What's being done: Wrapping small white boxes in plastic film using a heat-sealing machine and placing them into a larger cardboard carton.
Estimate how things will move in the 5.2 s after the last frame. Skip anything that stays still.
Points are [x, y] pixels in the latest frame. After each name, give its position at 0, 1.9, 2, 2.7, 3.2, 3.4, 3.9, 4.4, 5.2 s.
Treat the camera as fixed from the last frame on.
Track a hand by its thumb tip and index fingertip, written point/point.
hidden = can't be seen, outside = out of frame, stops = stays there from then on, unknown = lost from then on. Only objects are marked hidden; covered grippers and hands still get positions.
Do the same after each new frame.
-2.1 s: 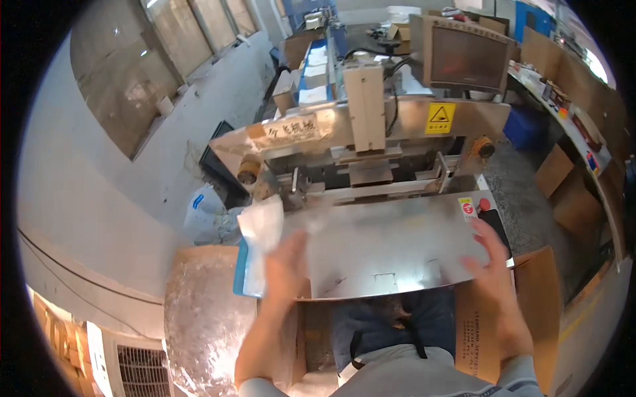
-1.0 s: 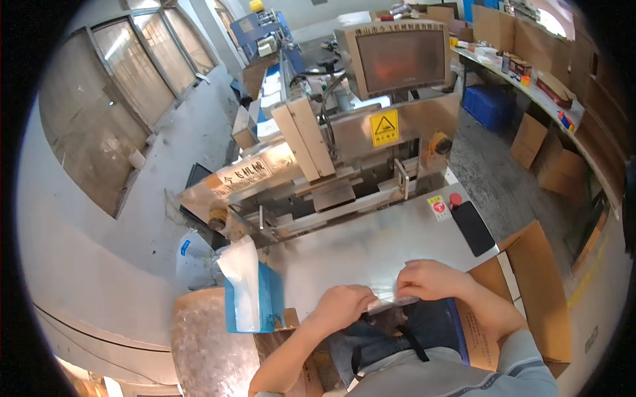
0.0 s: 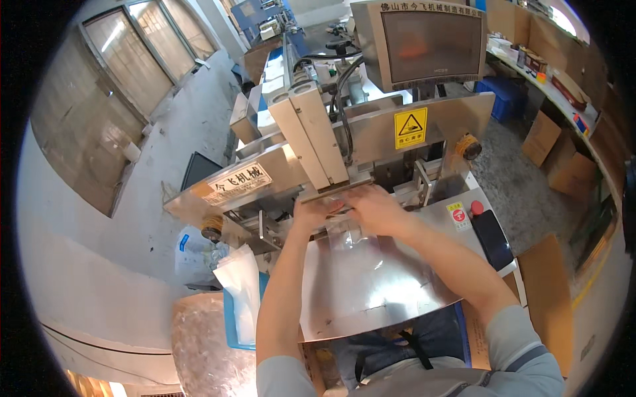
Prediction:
small white box with gold logo: hidden [370, 239] [370, 239] [394, 261] [564, 287] [538, 339] [496, 362] hidden hidden
left hand: [355, 202]/[346, 195] [376, 286]/[343, 272] [364, 275]/[341, 264] [351, 246]/[352, 246] [313, 213]/[311, 210] [317, 215]/[319, 211] [186, 291]/[183, 287] [234, 272]/[228, 266] [388, 317]/[391, 311]
right hand: [371, 212]/[366, 196] [409, 236]/[410, 221] [412, 245]/[412, 230] [405, 258]/[413, 232] [550, 310]/[572, 275] [533, 347]/[544, 330] [502, 360]/[504, 358] [534, 301]/[534, 292] [413, 309]/[414, 300]

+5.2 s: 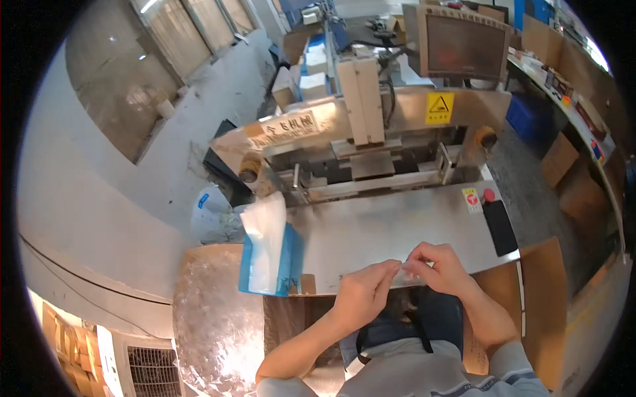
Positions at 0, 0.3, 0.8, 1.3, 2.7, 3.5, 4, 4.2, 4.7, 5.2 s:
clear plastic bag: [405, 274] [392, 305] [405, 289] [388, 251] [376, 206] hidden hidden hidden hidden hidden
small white box with gold logo: hidden hidden hidden hidden hidden [379, 204] [379, 204] [379, 205] [404, 230] [552, 318]
left hand: [392, 271]/[396, 266] [389, 273]/[388, 281] [405, 289]/[402, 285] [368, 226]/[364, 227] [406, 258]/[384, 235] [380, 249]/[349, 233] [363, 231]/[347, 224] [360, 207]/[352, 205] [355, 193]/[359, 198] [348, 197]/[346, 190]
right hand: [415, 268]/[416, 260] [418, 273]/[423, 268] [425, 288]/[426, 283] [416, 224]/[417, 224] [379, 184]/[382, 163] [383, 178]/[388, 157] [411, 213]/[417, 200] [400, 204]/[413, 193] [420, 229]/[425, 211] [545, 327]/[560, 309]

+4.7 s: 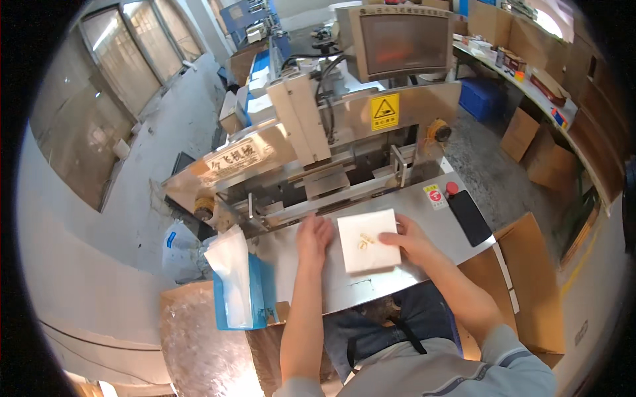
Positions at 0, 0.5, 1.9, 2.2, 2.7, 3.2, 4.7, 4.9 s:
small white box with gold logo: [369, 241] [544, 289] hidden hidden hidden hidden hidden hidden
clear plastic bag: hidden hidden [221, 267] [227, 267] [227, 256] [381, 305] [366, 283] [343, 256]
left hand: [313, 213]/[319, 215] [308, 217]/[304, 210] [212, 266]/[207, 266] [204, 263]/[200, 262] [208, 252]/[204, 247] [368, 290]/[368, 284] [342, 263]/[338, 262] [320, 224]/[320, 230]
right hand: [385, 237]/[388, 216] [539, 298]/[550, 278] [518, 266]/[518, 259] [504, 242]/[503, 229] [446, 247]/[442, 223] [387, 283]/[386, 277] [393, 251]/[392, 248] [363, 213]/[364, 212]

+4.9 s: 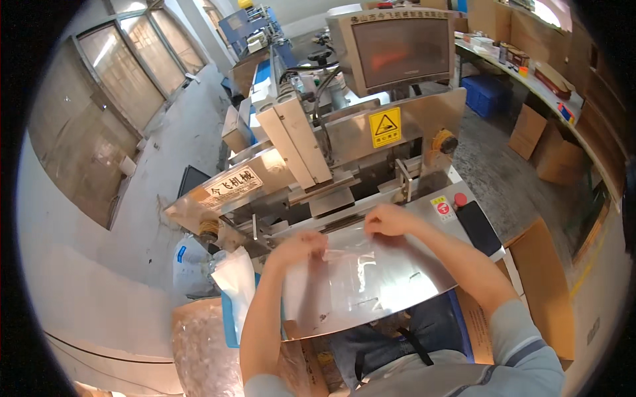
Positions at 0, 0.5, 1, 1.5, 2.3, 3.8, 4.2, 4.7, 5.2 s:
clear plastic bag: [352, 273] [344, 235] [343, 237] [346, 236] hidden hidden hidden hidden hidden
small white box with gold logo: hidden hidden hidden hidden [344, 240] [561, 287] [503, 368] [515, 365] hidden
left hand: [329, 242]/[328, 247] [331, 213]/[324, 196] [388, 286]/[364, 268] [387, 290]/[366, 271] [359, 287]/[328, 276] [301, 228]/[300, 221] [275, 264]/[267, 257] [229, 273]/[238, 271] [213, 282]/[213, 281]
right hand: [372, 229]/[373, 228] [348, 225]/[342, 203] [350, 226]/[343, 200] [341, 208]/[339, 189] [373, 227]/[375, 206] [546, 302]/[564, 270] [507, 376]/[509, 373] [524, 323]/[525, 318] [529, 279]/[529, 269]

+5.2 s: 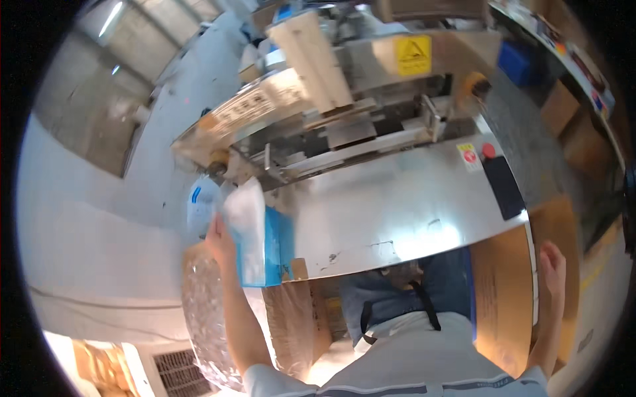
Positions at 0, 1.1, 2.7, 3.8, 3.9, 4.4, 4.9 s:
clear plastic bag: hidden [399, 283] [362, 169] [367, 167] [366, 169] hidden hidden
left hand: [219, 219]/[220, 218] [390, 241]/[391, 244] [360, 159]/[346, 139] [389, 226]/[356, 208] [384, 225]/[348, 209] [375, 226]/[342, 211] [345, 179]/[337, 175]
right hand: [546, 255]/[548, 244] [430, 254]/[435, 249] [371, 156]/[364, 134] [362, 137]/[358, 118] [361, 136]/[358, 117] [391, 158]/[394, 137] [393, 164]/[401, 155]

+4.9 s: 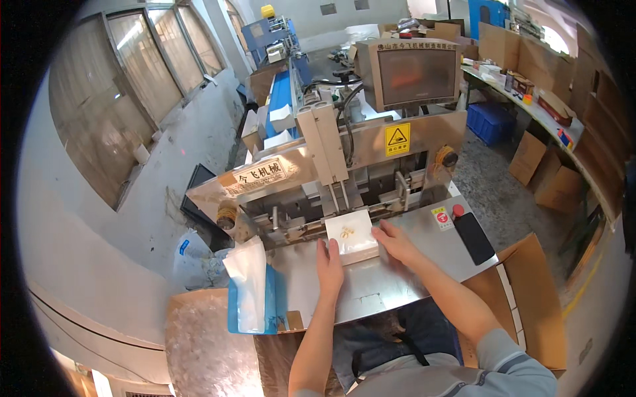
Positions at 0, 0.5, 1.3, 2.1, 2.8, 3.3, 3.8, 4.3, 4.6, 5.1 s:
small white box with gold logo: [352, 237] [375, 251] [523, 367] [518, 357] hidden hidden hidden hidden hidden hidden
clear plastic bag: hidden hidden hidden hidden [249, 266] [392, 301] [397, 310] [397, 313] [392, 296] [350, 254]
left hand: [337, 242]/[329, 239] [329, 231]/[332, 234] [349, 246]/[344, 240] [252, 257]/[250, 252] [240, 264]/[241, 260] [381, 297]/[382, 298] [396, 307]/[397, 289] [392, 307]/[393, 301] [372, 297]/[366, 296] [336, 223]/[332, 226]
right hand: [377, 230]/[384, 223] [386, 251]/[395, 227] [524, 368]/[529, 361] [514, 335]/[517, 330] [483, 262]/[484, 242] [399, 295]/[402, 290] [404, 302]/[407, 296] [407, 305]/[408, 301] [411, 286]/[414, 283] [371, 220]/[373, 219]

